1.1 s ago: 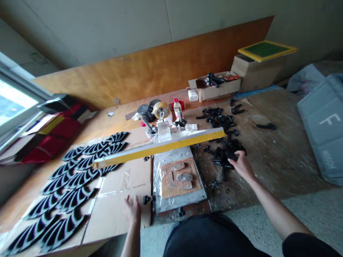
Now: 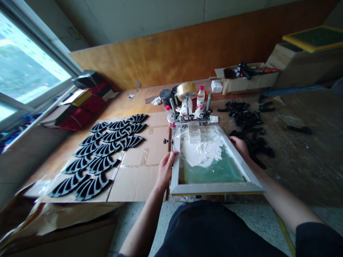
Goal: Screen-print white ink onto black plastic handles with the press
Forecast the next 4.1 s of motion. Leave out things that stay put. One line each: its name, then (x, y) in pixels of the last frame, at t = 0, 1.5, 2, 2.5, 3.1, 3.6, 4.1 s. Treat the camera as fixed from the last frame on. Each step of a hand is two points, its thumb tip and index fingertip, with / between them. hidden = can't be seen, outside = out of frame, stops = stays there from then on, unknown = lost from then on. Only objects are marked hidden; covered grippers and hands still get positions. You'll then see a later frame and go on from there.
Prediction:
screen printing frame: (208, 157) (210, 151) (208, 123) (208, 123) (211, 151) (204, 158) (204, 159)
ink-covered squeegee: (195, 133) (195, 133) (195, 133) (195, 133) (195, 133) (196, 149) (195, 165)
black plastic handle: hidden hidden (189, 166) (156, 169) stops
left hand: (173, 153)/(178, 152) (165, 143)/(175, 143) (192, 162)/(197, 169) (160, 169)/(157, 174) (167, 143)/(177, 145) (182, 164)/(178, 155) (181, 164)/(178, 156)

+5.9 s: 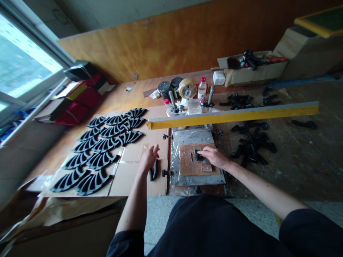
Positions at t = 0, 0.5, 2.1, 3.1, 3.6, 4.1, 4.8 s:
screen printing frame: (217, 116) (210, 154) (221, 122) (221, 113) (221, 113) (208, 154) (205, 154)
ink-covered squeegee: (194, 106) (194, 106) (194, 106) (194, 106) (194, 106) (194, 106) (202, 157)
black plastic handle: (200, 155) hidden (198, 157) hidden (142, 178) stops
black plastic handle: hidden hidden hidden (229, 152) (198, 157) hidden hidden

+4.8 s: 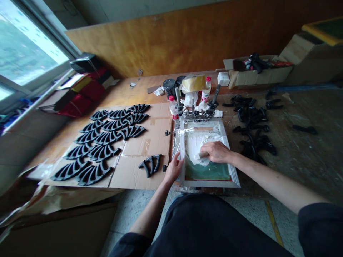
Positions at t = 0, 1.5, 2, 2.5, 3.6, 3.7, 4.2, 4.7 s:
screen printing frame: (206, 152) (221, 109) (221, 109) (212, 151) (206, 152) (207, 152) (225, 113) (204, 124)
ink-covered squeegee: (204, 154) (197, 102) (197, 102) (197, 102) (204, 156) (199, 141) (198, 106) (198, 106)
black plastic handle: hidden (250, 149) (202, 152) hidden hidden hidden (203, 152) (201, 151)
right hand: (206, 156)/(203, 158) (248, 149)/(254, 142) (205, 152)/(199, 150) (225, 138)/(220, 135) (205, 157)/(199, 158) (199, 145)/(193, 140) (218, 138)/(218, 140) (204, 153)/(208, 154)

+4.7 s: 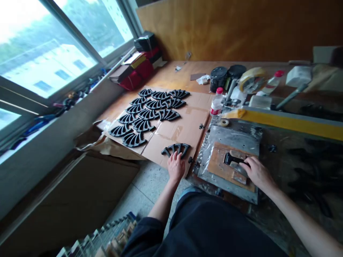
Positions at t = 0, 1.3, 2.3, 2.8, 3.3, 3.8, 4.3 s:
screen printing frame: (284, 120) (284, 120) (284, 120) (284, 120) (284, 120) (284, 120) (240, 160)
black plastic handle: (185, 149) (171, 137) (166, 123) (166, 126) stops
black plastic handle: (180, 148) (169, 139) (163, 123) stops
black plastic handle: (173, 148) (163, 141) (158, 123) stops
black plastic handle: (166, 151) (157, 144) (154, 124) stops
black plastic handle: (236, 160) (181, 142) (169, 126) (171, 128) stops
left hand: (183, 161)/(181, 154) (175, 146)/(174, 145) (166, 132)/(164, 128) (176, 139)/(172, 131) (193, 147)/(190, 144) (207, 133)/(206, 130) (219, 143)/(222, 144)
right hand: (241, 163)/(244, 166) (182, 147)/(182, 145) (180, 155)/(178, 154) unknown

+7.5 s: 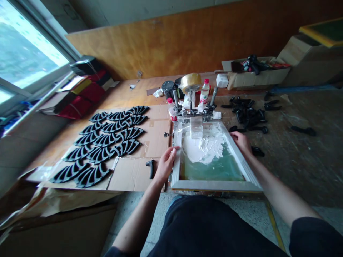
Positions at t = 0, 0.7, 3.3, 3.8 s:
ink-covered squeegee: (197, 128) (201, 156) (197, 129) (194, 156)
left hand: (176, 150)/(179, 149) (181, 159)/(179, 153) (177, 149)/(179, 147) (181, 157)/(178, 150)
right hand: (229, 135)/(225, 135) (204, 158)/(200, 160) unknown

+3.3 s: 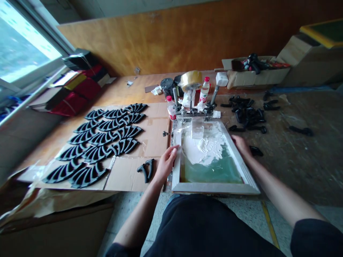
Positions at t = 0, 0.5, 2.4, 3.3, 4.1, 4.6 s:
screen printing frame: (209, 154) (204, 153) (218, 116) (209, 155) (204, 154) (207, 155)
ink-covered squeegee: (197, 128) (194, 156) (197, 105) (197, 105) (199, 156) (197, 131)
left hand: (176, 149)/(179, 146) (180, 157)/(178, 150) unknown

